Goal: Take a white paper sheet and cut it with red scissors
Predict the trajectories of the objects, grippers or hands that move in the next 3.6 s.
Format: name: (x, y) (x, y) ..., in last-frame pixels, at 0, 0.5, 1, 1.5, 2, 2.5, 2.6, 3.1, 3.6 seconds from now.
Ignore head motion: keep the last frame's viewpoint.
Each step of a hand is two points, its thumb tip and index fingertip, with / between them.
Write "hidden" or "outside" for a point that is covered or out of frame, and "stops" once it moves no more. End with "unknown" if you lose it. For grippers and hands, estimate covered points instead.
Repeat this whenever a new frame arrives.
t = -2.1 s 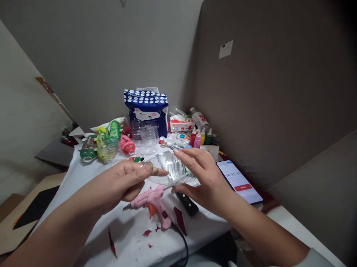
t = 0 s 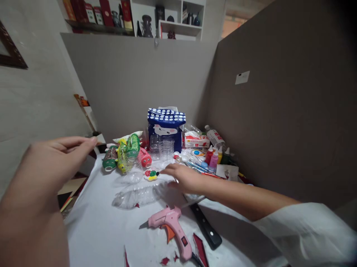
white paper sheet: (168, 108) (168, 108) (168, 108) (168, 108) (168, 108) (168, 108) (167, 108) (166, 104) (169, 93)
small clear plastic piece: hidden hidden (182, 156) (170, 161) (157, 167) (142, 174) (144, 168) (141, 161) (139, 155)
right hand: (169, 183)/(160, 172) (186, 164)/(185, 159) (183, 155)/(187, 163) (174, 186)/(166, 178) (166, 206)/(168, 203) (174, 114)/(175, 114) (173, 108)/(174, 105) (167, 99)/(169, 97) (173, 83)/(173, 78)

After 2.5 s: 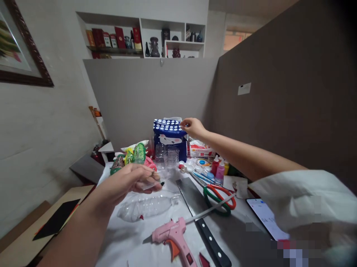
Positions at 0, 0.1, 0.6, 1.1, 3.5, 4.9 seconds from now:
white paper sheet: (173, 119) (172, 118) (171, 115) (174, 104) (247, 228) hidden
small clear plastic piece: (148, 185) (149, 179) (147, 172) (145, 166) hidden hidden
left hand: (153, 175)/(157, 179) (152, 168)/(156, 173) (148, 161)/(155, 168) (146, 158)/(150, 159) unknown
right hand: (179, 125)/(180, 125) (177, 118)/(179, 116) (172, 110)/(174, 108) (178, 96)/(178, 91) (258, 193)/(255, 188) outside

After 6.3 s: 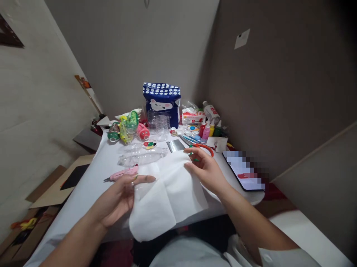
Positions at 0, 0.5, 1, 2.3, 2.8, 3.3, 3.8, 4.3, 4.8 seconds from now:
white paper sheet: (167, 194) (179, 190) (177, 208) (174, 190) (171, 192) (172, 193) (173, 192) (175, 193) (176, 195)
small red scissors: hidden hidden hidden hidden hidden hidden (214, 139) (210, 129) (190, 163)
small clear plastic piece: (143, 190) (151, 186) hidden hidden hidden hidden hidden hidden hidden
left hand: (142, 176)/(153, 180) (148, 181)/(155, 178) (156, 185)/(156, 173) (161, 186)/(163, 182) (159, 188)/(161, 183) (161, 187)/(161, 179) (163, 187)/(162, 179) (164, 187)/(164, 180) (166, 182)/(163, 179)
right hand: (186, 164)/(184, 153) (193, 159)/(185, 156) (154, 177)/(157, 173) (198, 141)/(197, 138) (210, 141)/(210, 137) (210, 145)/(210, 141) (209, 138)/(209, 136) (208, 127)/(206, 128) (188, 162)/(188, 166)

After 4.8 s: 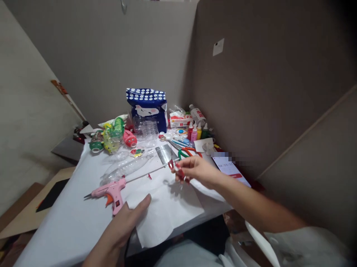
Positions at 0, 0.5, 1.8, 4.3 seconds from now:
white paper sheet: (165, 208) (153, 225) (154, 220) (147, 228)
small red scissors: (177, 171) (152, 193) (155, 188) (158, 189)
left hand: (152, 195)/(151, 191) (154, 191)/(154, 187) (153, 190)/(148, 181) (155, 207)/(154, 199)
right hand: (175, 171)/(175, 174) (153, 209)/(152, 209) (159, 200)/(163, 202) (156, 209)/(159, 196)

